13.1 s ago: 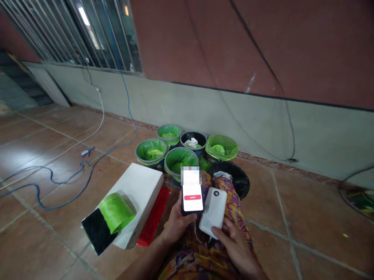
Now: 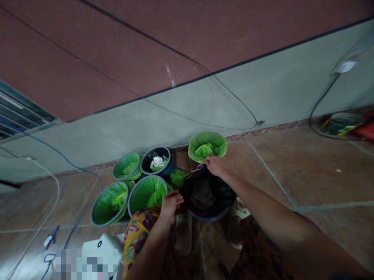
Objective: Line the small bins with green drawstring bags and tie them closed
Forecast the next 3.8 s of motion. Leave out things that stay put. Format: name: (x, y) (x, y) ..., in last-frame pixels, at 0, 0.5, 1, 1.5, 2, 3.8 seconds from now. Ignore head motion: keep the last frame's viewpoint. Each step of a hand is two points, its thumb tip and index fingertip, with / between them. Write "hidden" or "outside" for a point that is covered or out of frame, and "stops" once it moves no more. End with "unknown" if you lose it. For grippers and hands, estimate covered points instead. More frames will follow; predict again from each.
left hand: (180, 197)/(179, 193) (188, 208)/(188, 205) (189, 205)/(187, 203) (179, 172)/(176, 167) (186, 153)/(183, 153) (205, 171)/(206, 172)
right hand: (205, 162)/(205, 164) (205, 165)/(206, 168) (204, 163)/(204, 165) (199, 152)/(197, 158) (191, 159)/(190, 160) (187, 160)/(181, 157)

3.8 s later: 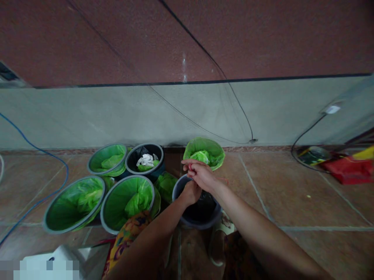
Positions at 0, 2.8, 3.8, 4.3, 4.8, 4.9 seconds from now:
left hand: (203, 182)/(204, 183) (191, 181)/(194, 182) (187, 182)/(190, 183) (191, 176)/(191, 180) (195, 176)/(193, 178) (198, 183)/(198, 181)
right hand: (189, 168)/(182, 163) (192, 181)/(194, 184) (204, 185)/(204, 189) (195, 172)/(197, 180) (194, 170)/(198, 177) (191, 171)/(195, 178)

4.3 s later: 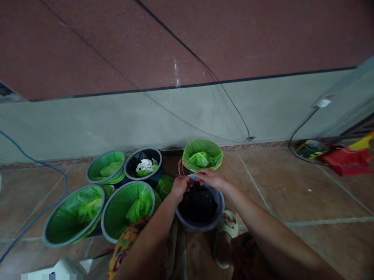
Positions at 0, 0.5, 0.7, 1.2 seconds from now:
left hand: (190, 178)/(191, 182) (194, 178)/(192, 180) (197, 185)/(197, 183) (195, 180)/(198, 181)

